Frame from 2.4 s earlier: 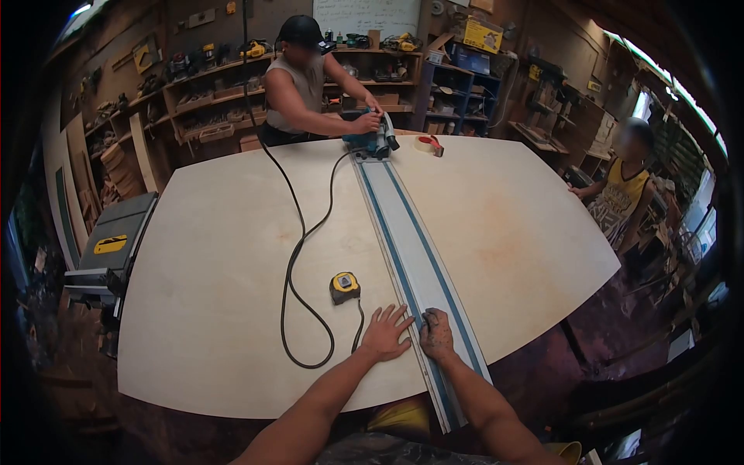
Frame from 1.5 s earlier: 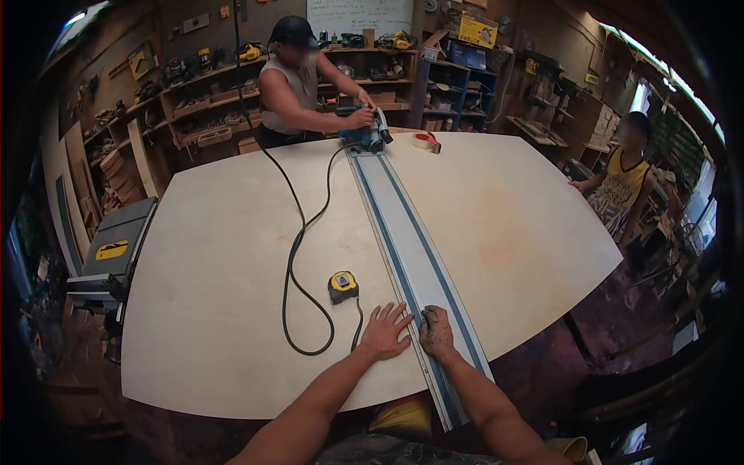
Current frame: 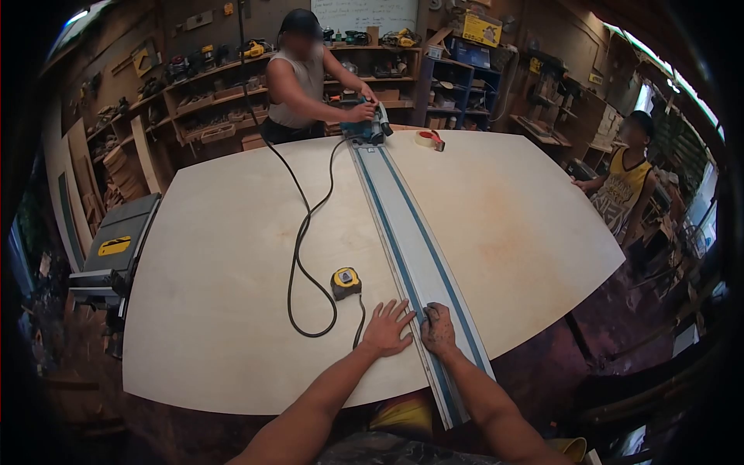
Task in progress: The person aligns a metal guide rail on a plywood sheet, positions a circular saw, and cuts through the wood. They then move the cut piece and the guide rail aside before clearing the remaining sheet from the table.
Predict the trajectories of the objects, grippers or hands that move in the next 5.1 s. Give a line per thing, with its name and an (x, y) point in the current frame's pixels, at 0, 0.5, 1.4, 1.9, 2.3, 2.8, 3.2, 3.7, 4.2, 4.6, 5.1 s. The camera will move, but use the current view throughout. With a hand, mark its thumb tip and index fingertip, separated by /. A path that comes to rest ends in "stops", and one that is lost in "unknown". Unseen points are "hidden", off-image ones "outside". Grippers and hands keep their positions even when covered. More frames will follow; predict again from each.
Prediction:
aluminium guide rail with teal stripes: (409, 250) (413, 251) (459, 282) (456, 291) (454, 290) (448, 291) (434, 286) (393, 252) (349, 178) stops
left hand: (411, 337)/(414, 312) (411, 336)/(413, 310) (409, 328)/(404, 302) (404, 323)/(389, 312) (410, 325)/(390, 317) (412, 327)/(391, 319) (413, 327)/(392, 316) (324, 305)/(302, 282) (309, 302)/(298, 287) stops
right hand: (426, 322)/(426, 309) (426, 321)/(426, 307) (489, 376)/(501, 369) (479, 383)/(489, 375) (479, 383)/(489, 376) (478, 384)/(487, 376) (478, 382)/(489, 376) (484, 359)/(496, 353) (383, 171)/(398, 160) (295, 106)/(307, 96) (247, 109)/(252, 114)

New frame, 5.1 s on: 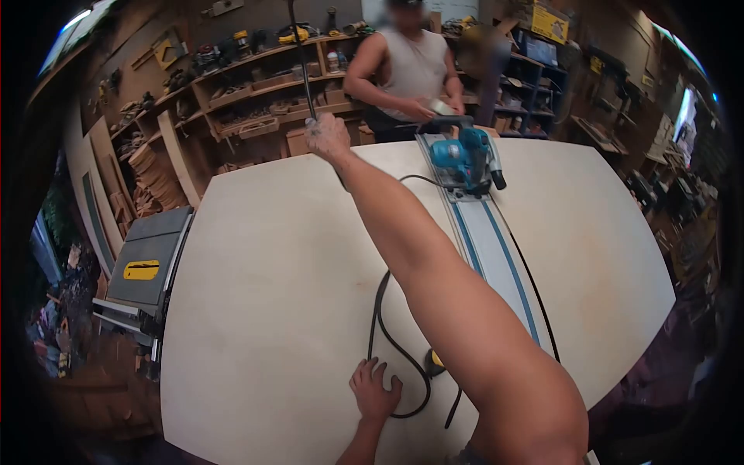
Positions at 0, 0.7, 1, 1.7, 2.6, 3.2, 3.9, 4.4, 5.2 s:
aluminium guide rail with teal stripes: (498, 273) (498, 273) (498, 273) (529, 367) (600, 433) (608, 440) (603, 436) (605, 441) (587, 442)
black power cord: (382, 285) (399, 262) stops
left hand: (394, 381)/(384, 367) (393, 379)/(385, 365) (393, 379)/(384, 366) (398, 382)/(390, 370) (444, 421)/(436, 406) stops
right hand: (307, 123)/(313, 127) (452, 198)/(455, 188) (480, 248)/(482, 234) (547, 447)/(559, 440) (554, 440)/(556, 439) (551, 445)/(555, 439) stops

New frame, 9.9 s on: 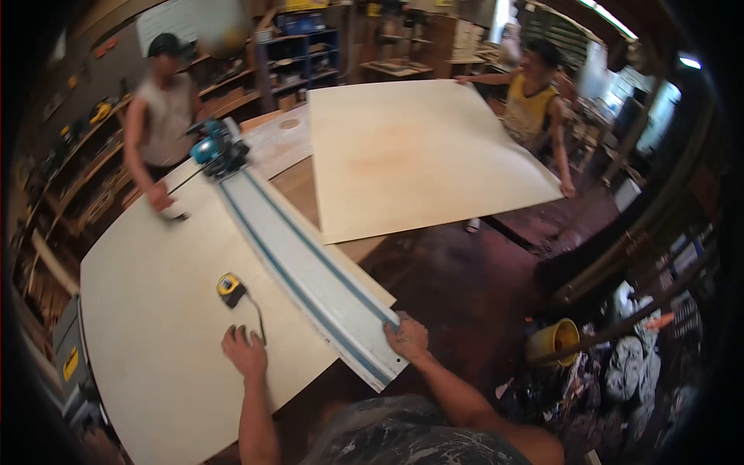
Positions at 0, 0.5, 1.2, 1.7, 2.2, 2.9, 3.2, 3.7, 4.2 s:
aluminium guide rail with teal stripes: (300, 267) (298, 266) (300, 270) (295, 264) (302, 266) (303, 264) (306, 254) (357, 289) (345, 305)
left hand: (252, 336)/(242, 329) (252, 334)/(241, 327) (254, 335)/(242, 328) (253, 335)/(241, 328) (253, 336)/(242, 329) (252, 340)/(241, 332) (249, 335)/(239, 328) (241, 336)/(232, 329) (292, 272)/(307, 273)
right hand: (386, 325)/(396, 317) (385, 322)/(394, 314) (387, 325)/(398, 317) (387, 324)/(397, 315) (386, 324)/(397, 317) (387, 330)/(396, 321) (403, 320)/(414, 312) (501, 369)/(507, 371) (493, 399)/(510, 405)

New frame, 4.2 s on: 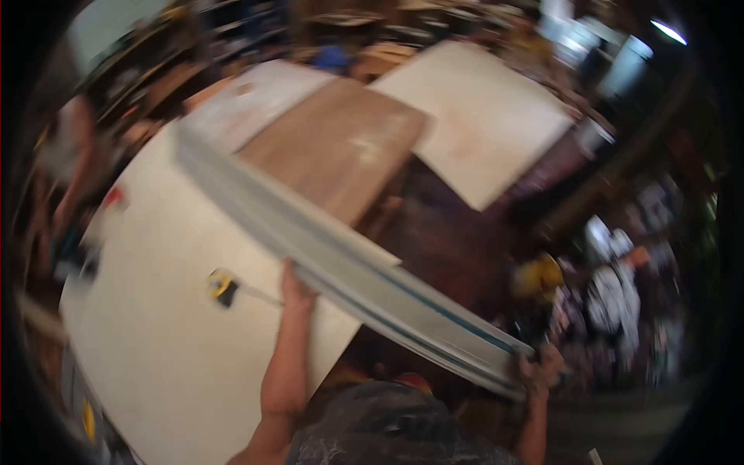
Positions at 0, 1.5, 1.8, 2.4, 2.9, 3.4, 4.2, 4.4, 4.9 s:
aluminium guide rail with teal stripes: (349, 279) hidden hidden hidden hidden outside outside outside hidden
yellow and black tape measure: (222, 286) (222, 286) (222, 286) (222, 286) (222, 286) (222, 286) (224, 287) (226, 292) (303, 260)
right hand: (520, 348)/(535, 351) outside outside outside outside outside (424, 375)/(427, 366) (424, 376)/(427, 367) (444, 326)/(445, 320)

